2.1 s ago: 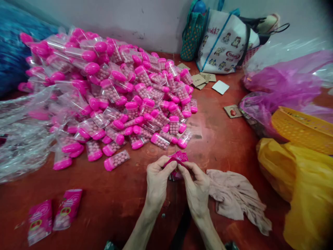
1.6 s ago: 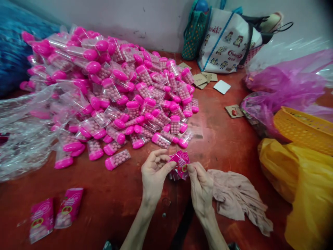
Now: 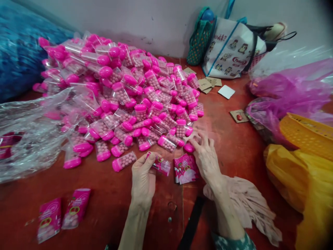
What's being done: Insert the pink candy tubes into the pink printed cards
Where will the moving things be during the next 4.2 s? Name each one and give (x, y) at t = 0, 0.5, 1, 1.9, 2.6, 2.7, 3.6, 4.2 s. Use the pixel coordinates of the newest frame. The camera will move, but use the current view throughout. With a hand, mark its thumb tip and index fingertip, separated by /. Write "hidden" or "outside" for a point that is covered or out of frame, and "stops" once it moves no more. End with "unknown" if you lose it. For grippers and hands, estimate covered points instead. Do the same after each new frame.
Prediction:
pink printed card sleeve: (160, 163) (162, 163) (163, 163) (167, 163) (165, 154) (166, 154) (178, 156) (180, 160)
pink candy tube: (192, 144) (185, 167) (181, 168) (186, 171) (184, 171) (185, 171) (188, 176) (191, 182)
left hand: (155, 154)/(156, 154) (157, 153)/(159, 153) (158, 153)/(162, 153) (167, 159)/(169, 155) (171, 161)/(168, 150) (172, 161)/(170, 152) (183, 168)/(180, 160) (184, 172)/(186, 171)
right hand: (194, 148)/(188, 139) (186, 172)/(181, 158) (178, 175)/(177, 157) (179, 177)/(182, 165) (177, 174)/(182, 160) (178, 173)/(182, 157) (180, 176)/(193, 156) (180, 181)/(189, 159)

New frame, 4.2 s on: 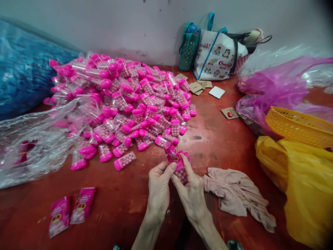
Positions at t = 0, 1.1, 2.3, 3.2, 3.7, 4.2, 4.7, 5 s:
pink printed card sleeve: (173, 154) (180, 143) (186, 152) (187, 148) (191, 148) (185, 148) (188, 148) (192, 154)
pink candy tube: (181, 171) (171, 158) (173, 160) (175, 162) (176, 163) (175, 162) (177, 162) (179, 162)
left hand: (176, 163)/(178, 163) (180, 163)/(175, 157) (177, 163)/(172, 163) (171, 158)/(174, 154) (180, 164)/(175, 155) (172, 157)/(173, 152) (175, 157)/(174, 154) (179, 160)/(176, 155)
right hand: (174, 173)/(182, 154) (179, 151)/(171, 150) (173, 159)/(172, 162) (177, 156)/(175, 166) (183, 153)/(180, 159) (179, 155)/(174, 161) (183, 154)/(177, 160) (179, 157)/(179, 166)

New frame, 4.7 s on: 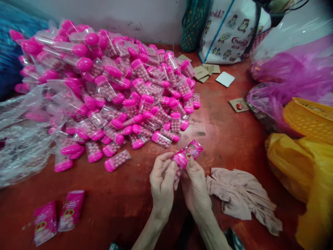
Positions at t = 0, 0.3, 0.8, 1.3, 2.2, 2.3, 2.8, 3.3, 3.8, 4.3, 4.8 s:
pink printed card sleeve: (191, 151) (197, 157) (185, 146) (164, 146) (160, 148) (161, 149) (161, 147) (163, 147) (164, 148) (165, 146) (161, 149)
pink candy tube: (177, 167) (181, 167) (177, 161) (172, 168) (170, 166) (171, 166) (170, 163) (171, 165) (172, 167) (171, 163) (169, 168)
left hand: (175, 161)/(174, 156) (180, 165)/(177, 158) (166, 159)/(174, 154) (168, 156)/(175, 161) (163, 155)/(176, 153) (164, 157)/(177, 153) (167, 159)/(174, 152) (163, 156)/(174, 152) (165, 160)/(176, 155) (168, 158)/(174, 150) (162, 157)/(170, 152)
right hand: (186, 158)/(178, 164) (180, 160)/(179, 170) (174, 164)/(171, 160) (172, 171)/(166, 170) (171, 171)/(169, 180) (172, 173)/(167, 177) (175, 169)/(177, 150) (173, 169)/(171, 163) (174, 172)/(171, 178) (175, 165)/(172, 176) (171, 171)/(166, 177)

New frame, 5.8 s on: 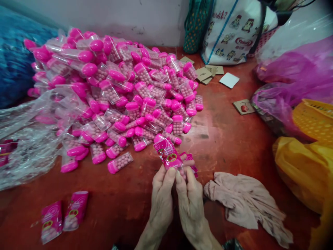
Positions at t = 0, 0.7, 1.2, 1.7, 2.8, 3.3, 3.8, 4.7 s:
pink printed card sleeve: (167, 152) (161, 158) (146, 155) (156, 155) (166, 157) (160, 160) (162, 162) hidden
pink candy tube: (177, 169) (171, 170) (162, 169) (168, 168) (175, 168) (167, 168) (167, 170) hidden
left hand: (172, 166)/(180, 160) (174, 166)/(184, 164) (157, 159)/(169, 157) (167, 163)/(177, 157) (169, 168)/(174, 182) (163, 163)/(171, 160) unknown
right hand: (176, 173)/(173, 178) (174, 178)/(167, 175) (168, 178)/(162, 174) (171, 177)/(166, 172) (174, 175)/(169, 181) (171, 177)/(165, 177) (172, 179)/(167, 176) (215, 202)/(217, 188)

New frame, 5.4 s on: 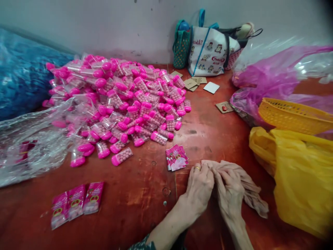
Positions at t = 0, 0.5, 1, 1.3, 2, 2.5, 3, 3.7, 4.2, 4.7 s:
pink printed card sleeve: (177, 158) (175, 155) (177, 153) (170, 157) (168, 157) (164, 156) (164, 161) (141, 156) (136, 156) (132, 158)
pink candy tube: (166, 133) (166, 133) (166, 133) (166, 133) (166, 133) (166, 133) (166, 133) (168, 133) (155, 171) (155, 173)
left hand: (209, 179)/(215, 175) (170, 163)/(172, 160) (171, 160)/(167, 151) (171, 153)/(172, 151) (169, 154)/(170, 157) (166, 155)/(158, 150) (167, 159)/(167, 157) (137, 148)/(136, 149) (129, 148)/(128, 150) (127, 150)/(127, 151)
right hand: (217, 173)/(212, 171) (181, 157)/(181, 161) (189, 153)/(185, 158) (173, 163)/(172, 164) (173, 162)/(171, 172) (172, 158)/(172, 171) (173, 158)/(171, 169) (170, 135)/(168, 133) (155, 175)/(150, 162) (150, 174)/(152, 176)

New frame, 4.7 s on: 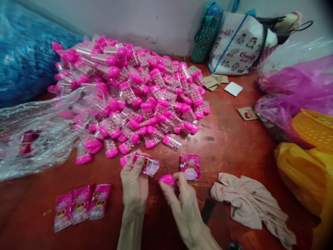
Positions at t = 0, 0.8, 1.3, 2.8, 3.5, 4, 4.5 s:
pink printed card sleeve: (146, 165) (161, 166) (167, 160) (166, 152) (173, 151) (172, 150) (165, 154)
pink candy tube: (169, 182) (179, 177) (185, 177) (180, 171) (182, 168) (180, 169) (177, 171)
left hand: (142, 157)/(141, 156) (161, 158)/(162, 159) (172, 161)/(170, 156) (175, 161)/(183, 161) (178, 163)/(185, 158) (175, 162)/(182, 160) (170, 161)/(177, 159)
right hand: (165, 184)/(166, 187) (172, 177)/(172, 169) (174, 177)/(178, 168) (179, 176)/(176, 173) (182, 171)/(178, 175) (182, 168)/(178, 173) (177, 174)/(175, 179)

